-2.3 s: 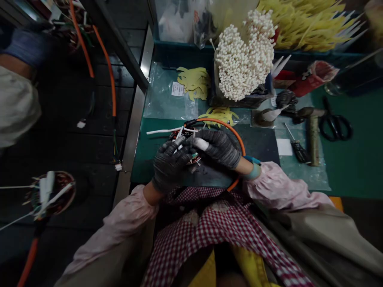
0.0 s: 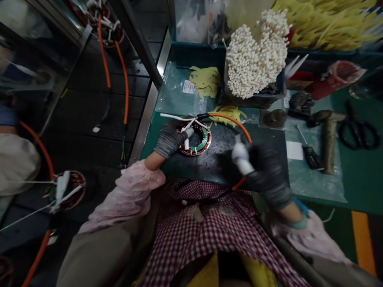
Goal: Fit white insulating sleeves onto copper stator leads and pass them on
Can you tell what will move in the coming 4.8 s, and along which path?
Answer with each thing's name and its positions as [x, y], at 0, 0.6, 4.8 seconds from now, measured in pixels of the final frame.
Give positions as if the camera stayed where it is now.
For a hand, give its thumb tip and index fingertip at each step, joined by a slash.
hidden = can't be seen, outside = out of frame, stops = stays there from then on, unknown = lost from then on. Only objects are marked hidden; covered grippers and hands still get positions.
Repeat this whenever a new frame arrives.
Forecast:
copper stator with white sleeves and orange cable: [194, 139] [200, 153] hidden
small white glue bottle: [240, 151] [212, 169] [279, 115]
left hand: [195, 130]/[194, 123] [195, 163]/[199, 148] unknown
right hand: [240, 155]/[241, 153] [206, 172]/[211, 161] unknown

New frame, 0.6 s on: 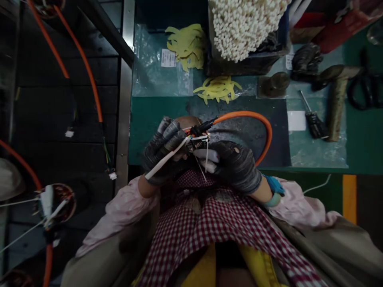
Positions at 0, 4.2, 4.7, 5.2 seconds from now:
small white glue bottle: [205, 155] [280, 78] stops

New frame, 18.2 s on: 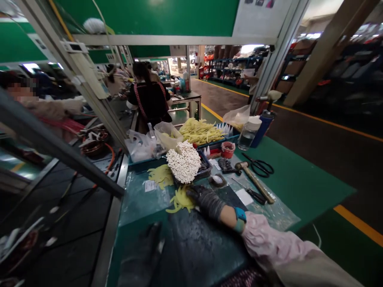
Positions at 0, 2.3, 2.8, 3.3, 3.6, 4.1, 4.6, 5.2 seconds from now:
copper stator with white sleeves and orange cable: hidden [82, 175] [82, 175] [81, 230] [58, 267] [164, 258] stops
left hand: [154, 239]/[159, 225] outside unknown
right hand: [193, 206]/[183, 195] [194, 201]/[189, 199] [193, 201]/[189, 198] [195, 214]/[190, 210] [187, 234]/[178, 228] [200, 235]/[191, 226] [181, 261]/[172, 261] [207, 245]/[195, 233]

